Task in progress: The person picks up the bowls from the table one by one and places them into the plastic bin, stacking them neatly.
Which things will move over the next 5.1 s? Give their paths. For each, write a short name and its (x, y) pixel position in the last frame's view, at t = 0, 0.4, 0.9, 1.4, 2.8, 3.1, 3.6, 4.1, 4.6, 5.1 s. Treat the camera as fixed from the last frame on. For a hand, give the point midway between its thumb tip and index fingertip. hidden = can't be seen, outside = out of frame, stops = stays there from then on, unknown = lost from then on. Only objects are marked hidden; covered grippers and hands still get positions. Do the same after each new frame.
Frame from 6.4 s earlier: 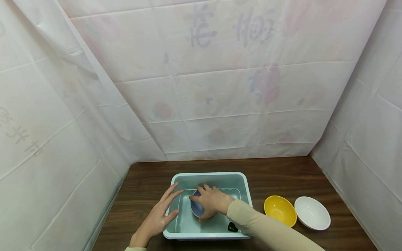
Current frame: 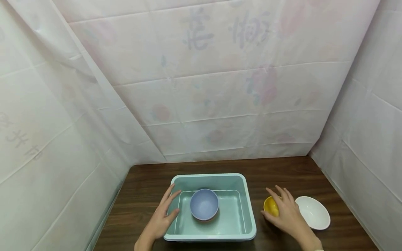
yellow bowl: (280, 211) (280, 211) (280, 211) (280, 211) (280, 211) (280, 211) (278, 211) (277, 209) (274, 204) (270, 198)
right hand: (259, 201) (259, 204) (259, 207) (260, 207) (260, 211) (260, 212) (260, 212) (259, 211) (257, 205) (254, 200)

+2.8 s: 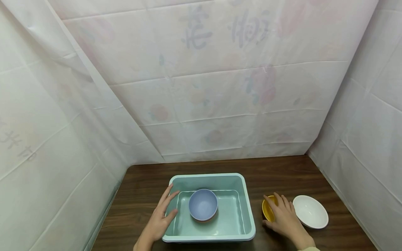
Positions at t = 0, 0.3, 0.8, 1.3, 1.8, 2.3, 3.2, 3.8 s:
yellow bowl: (278, 211) (278, 211) (277, 211) (276, 209) (273, 204) (268, 198) (267, 191) (264, 189)
right hand: (259, 211) (259, 211) (258, 212) (258, 210) (256, 205) (253, 200) (252, 193) (249, 190)

